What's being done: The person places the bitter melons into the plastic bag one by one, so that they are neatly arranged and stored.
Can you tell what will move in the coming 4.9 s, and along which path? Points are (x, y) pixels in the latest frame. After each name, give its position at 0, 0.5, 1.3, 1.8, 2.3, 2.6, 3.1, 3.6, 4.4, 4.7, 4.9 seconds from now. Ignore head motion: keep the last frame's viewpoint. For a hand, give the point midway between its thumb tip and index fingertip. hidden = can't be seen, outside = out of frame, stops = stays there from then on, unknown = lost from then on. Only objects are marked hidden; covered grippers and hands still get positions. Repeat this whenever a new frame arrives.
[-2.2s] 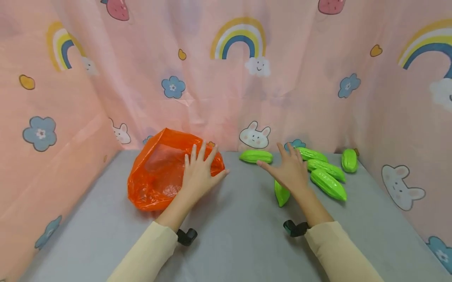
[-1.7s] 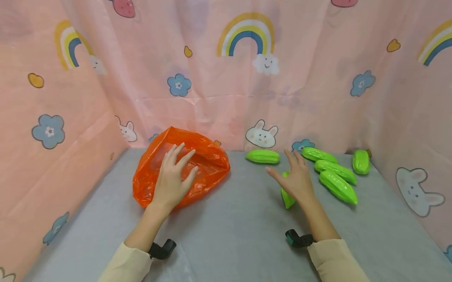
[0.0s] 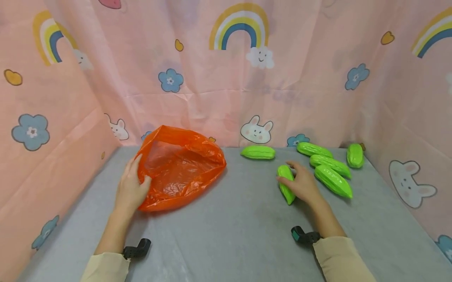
green bitter melon: (287, 184) (287, 183) (281, 181) (268, 174) (252, 162) (235, 157) (211, 149) (197, 146) (200, 153) (199, 156) (198, 158)
right hand: (288, 169) (287, 173) (281, 172) (269, 167) (252, 159) (237, 154) (212, 148) (200, 145) (201, 151) (201, 154) (201, 156)

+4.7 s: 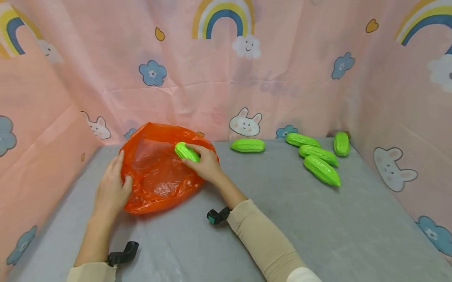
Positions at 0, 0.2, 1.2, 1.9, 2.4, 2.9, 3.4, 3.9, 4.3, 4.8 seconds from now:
green bitter melon: (189, 154) (188, 155) (190, 162) (188, 165) (188, 164) (188, 168) stops
right hand: (190, 151) (190, 153) (192, 160) (191, 163) (193, 160) (201, 148) (217, 141) (239, 139) (252, 139) (252, 143)

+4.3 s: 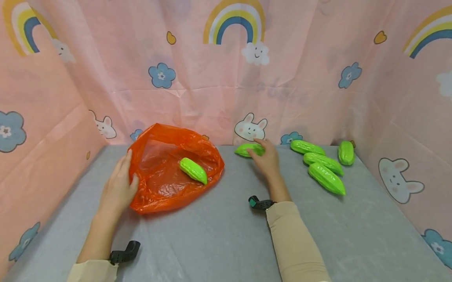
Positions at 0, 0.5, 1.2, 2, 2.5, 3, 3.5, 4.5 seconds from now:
green bitter melon: (250, 150) (250, 151) (250, 152) (249, 154) (249, 154) (249, 147) (245, 141) (232, 132)
right hand: (257, 144) (257, 148) (257, 150) (253, 151) (253, 149) (252, 140) (249, 135) (236, 128)

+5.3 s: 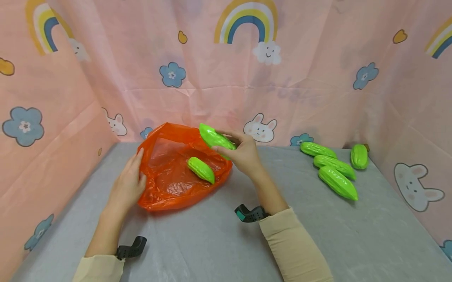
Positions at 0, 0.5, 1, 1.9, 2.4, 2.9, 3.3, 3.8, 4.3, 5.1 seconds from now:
green bitter melon: (217, 140) (207, 147) (198, 158) (192, 184) (192, 183) (188, 175) (188, 178) (186, 180) (188, 176) (190, 179)
right hand: (221, 140) (210, 146) (201, 156) (196, 172) (196, 185) (191, 177) (192, 180) (192, 184) (192, 180) (200, 172)

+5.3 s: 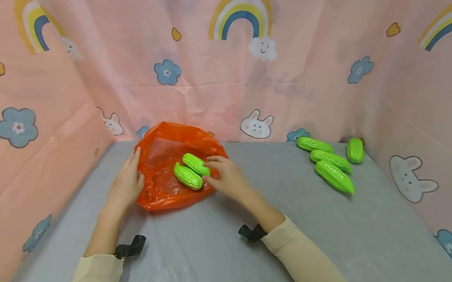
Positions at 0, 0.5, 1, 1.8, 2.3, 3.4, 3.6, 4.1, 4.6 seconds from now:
green bitter melon: (334, 177) (334, 177) (334, 177) (334, 177) (337, 178) (333, 174) (333, 175) (333, 176) (313, 165)
right hand: (210, 171) (260, 175) (301, 168) (332, 160) (337, 165) (334, 171) (334, 172) (334, 168) (314, 156)

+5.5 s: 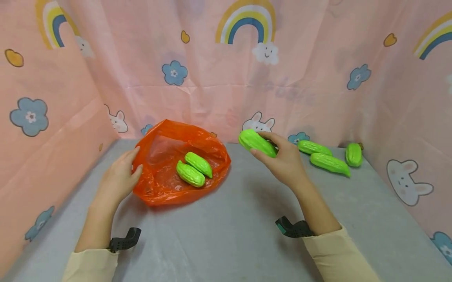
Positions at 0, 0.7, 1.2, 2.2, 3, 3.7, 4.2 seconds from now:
green bitter melon: (258, 144) (220, 144) (195, 146) (181, 164) (178, 175) (179, 177) (179, 180)
right hand: (261, 142) (222, 143) (198, 146) (184, 163) (182, 173) (182, 176) (181, 179)

